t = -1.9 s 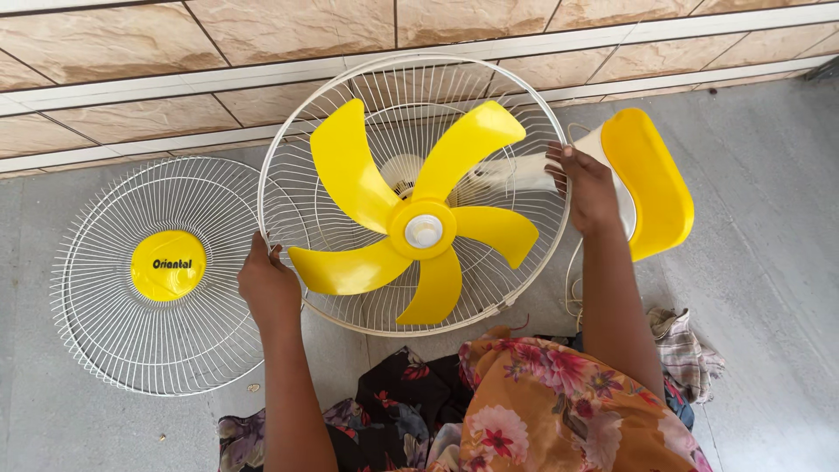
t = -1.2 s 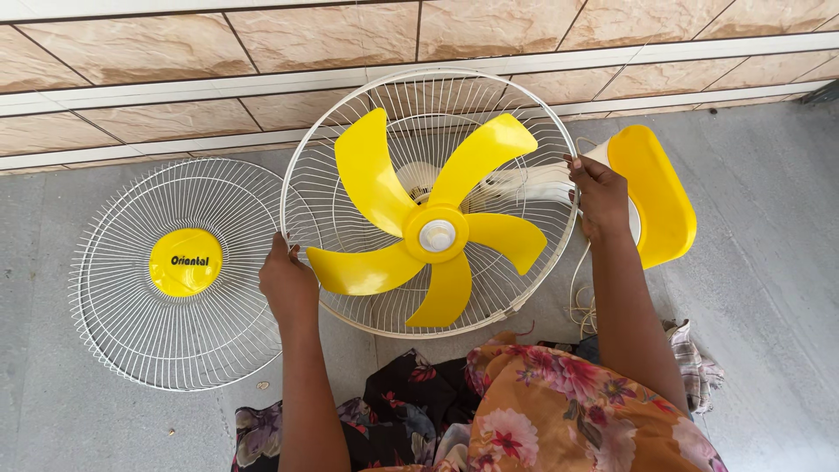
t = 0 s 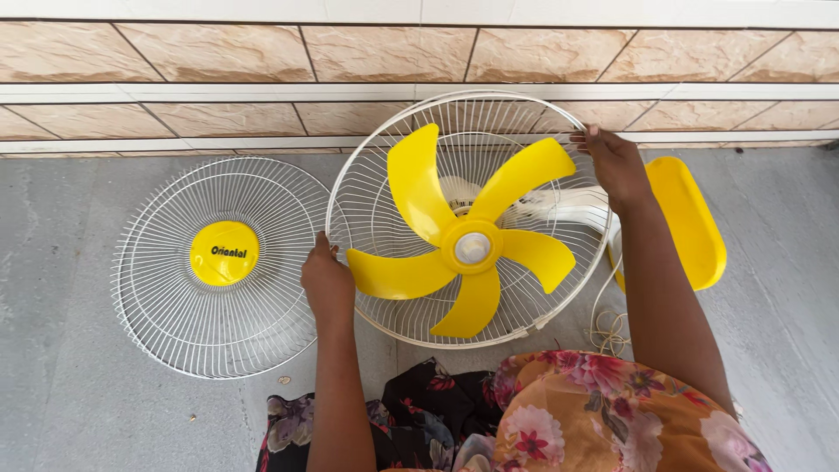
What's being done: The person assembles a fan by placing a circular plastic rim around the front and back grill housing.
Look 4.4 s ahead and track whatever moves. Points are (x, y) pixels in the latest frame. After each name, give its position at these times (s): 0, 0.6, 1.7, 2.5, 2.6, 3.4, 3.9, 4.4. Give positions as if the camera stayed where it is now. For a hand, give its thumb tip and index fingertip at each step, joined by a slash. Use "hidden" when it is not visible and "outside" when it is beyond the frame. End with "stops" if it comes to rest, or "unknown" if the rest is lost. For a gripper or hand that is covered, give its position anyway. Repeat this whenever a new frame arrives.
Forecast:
white circular plastic rim: (469, 220) (462, 217) (451, 210) (462, 215) (463, 216) (464, 214) (486, 271) (792, 326)
left hand: (329, 259)/(320, 230) (329, 256)/(321, 232) (323, 254)/(316, 233) (326, 257)/(319, 231) (328, 255)/(320, 232) (333, 255)/(331, 243) (402, 305)/(395, 283) (625, 372)/(613, 326)
right hand: (588, 134)/(576, 136) (568, 114)/(557, 124) (390, 128)/(386, 113) (384, 119)/(392, 113) (381, 122)/(391, 116) (389, 127)/(399, 116) (585, 283)/(602, 259) outside

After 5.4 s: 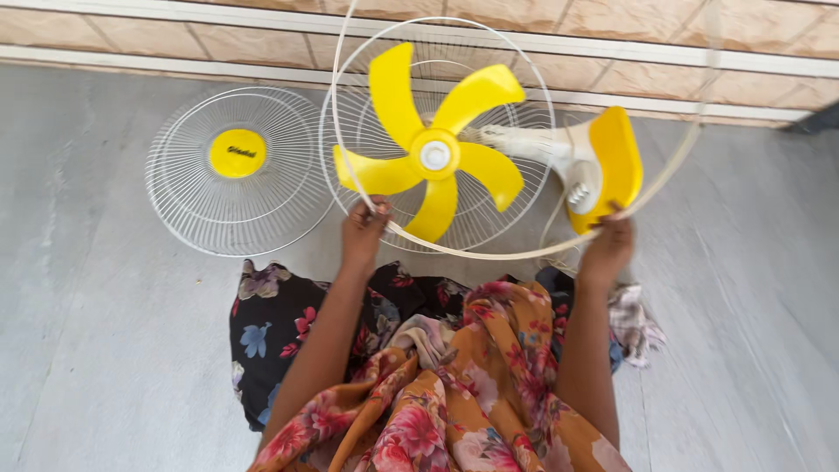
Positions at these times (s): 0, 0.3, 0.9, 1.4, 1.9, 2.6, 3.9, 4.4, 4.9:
white circular plastic rim: (522, 98) (445, 140) (438, 138) (446, 136) (442, 135) (440, 132) (431, 126) stops
left hand: (384, 207)/(383, 201) (331, 209)/(328, 203) (320, 195)/(320, 193) (360, 231)/(354, 226) (369, 237)/(365, 232) (370, 234)/(362, 229) (341, 213)/(336, 211) (328, 192)/(317, 189) (314, 172)/(317, 171)
right hand: (613, 215)/(609, 206) (511, 240)/(521, 235) (487, 247)/(499, 240) (487, 240)/(496, 235) (485, 243)/(493, 236) (489, 235)/(493, 234) (526, 196)/(533, 195) (533, 182)/(540, 181) (537, 169)/(542, 167)

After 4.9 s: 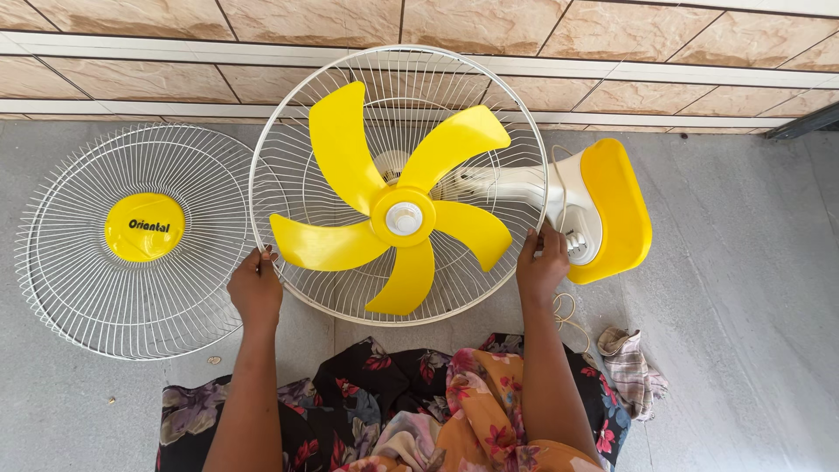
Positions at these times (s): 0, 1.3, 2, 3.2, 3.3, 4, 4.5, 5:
right hand: (532, 230)/(538, 228) (535, 174)/(542, 167) (515, 154)/(529, 126) (506, 106)/(504, 92) (507, 105)/(506, 91) (483, 86)/(490, 81) (484, 85)/(489, 86) (480, 81)/(487, 69)

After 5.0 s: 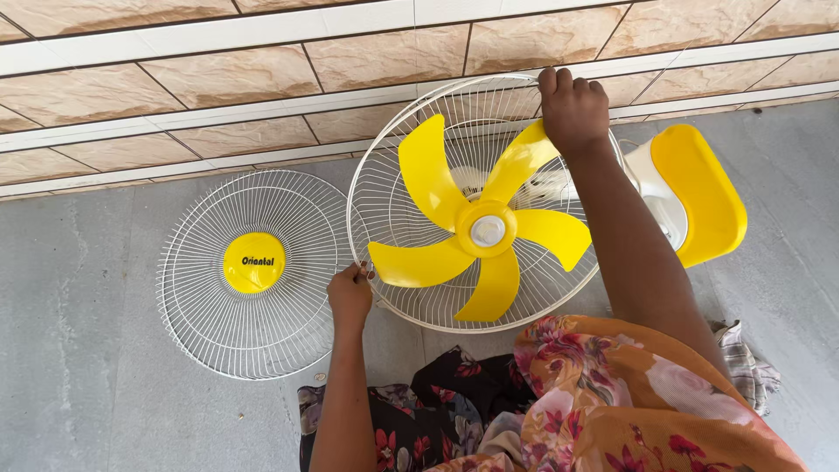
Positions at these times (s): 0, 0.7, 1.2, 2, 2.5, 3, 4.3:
right hand: (546, 88)/(553, 76) (549, 97)/(556, 81) (520, 89)/(531, 81) (498, 91)/(502, 87) (486, 84)/(483, 80) (492, 89)/(487, 85) (493, 88)/(493, 84)

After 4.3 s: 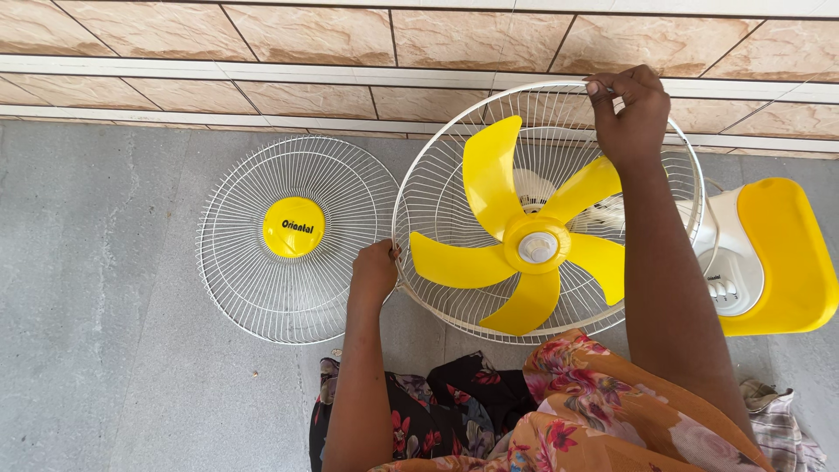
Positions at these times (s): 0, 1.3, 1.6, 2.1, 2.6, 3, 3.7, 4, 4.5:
white circular plastic rim: (548, 210) (569, 220) (562, 224) (563, 222) (565, 224) (562, 227) (567, 229) (559, 229) (559, 229)
left hand: (395, 248)/(398, 254) (515, 118)/(505, 90) (532, 111)/(544, 88) (519, 112)/(534, 88) (521, 115)/(530, 93) (575, 109)/(591, 91) (589, 109)/(596, 96) stops
right hand: (593, 86)/(593, 81) (610, 87)/(612, 85) (612, 100)/(613, 88) (671, 125)/(678, 110) (672, 124)/(682, 112) (669, 126)/(675, 118) (703, 166)/(715, 154) (707, 200)/(716, 203) (699, 215)/(712, 211)

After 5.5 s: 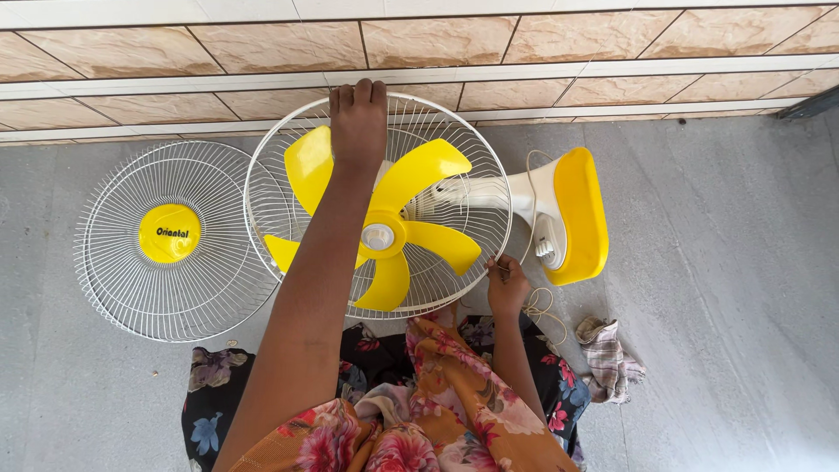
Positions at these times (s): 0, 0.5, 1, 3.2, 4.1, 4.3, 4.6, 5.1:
white circular plastic rim: (378, 206) (378, 203) (377, 200) (382, 199) (397, 220) (401, 224) (396, 225) (395, 210)
left hand: (374, 106)/(375, 87) (374, 108)/(375, 85) (374, 105)/(373, 82) (374, 117)/(368, 87) (361, 313)/(352, 315) (366, 321)/(350, 323) (360, 322)/(351, 318) (357, 322)/(349, 315)
right hand: (492, 261)/(495, 258) (491, 259)/(496, 262) (489, 258)/(495, 261) (472, 287)/(499, 269) (469, 294)/(493, 270) (467, 301)/(491, 277) stops

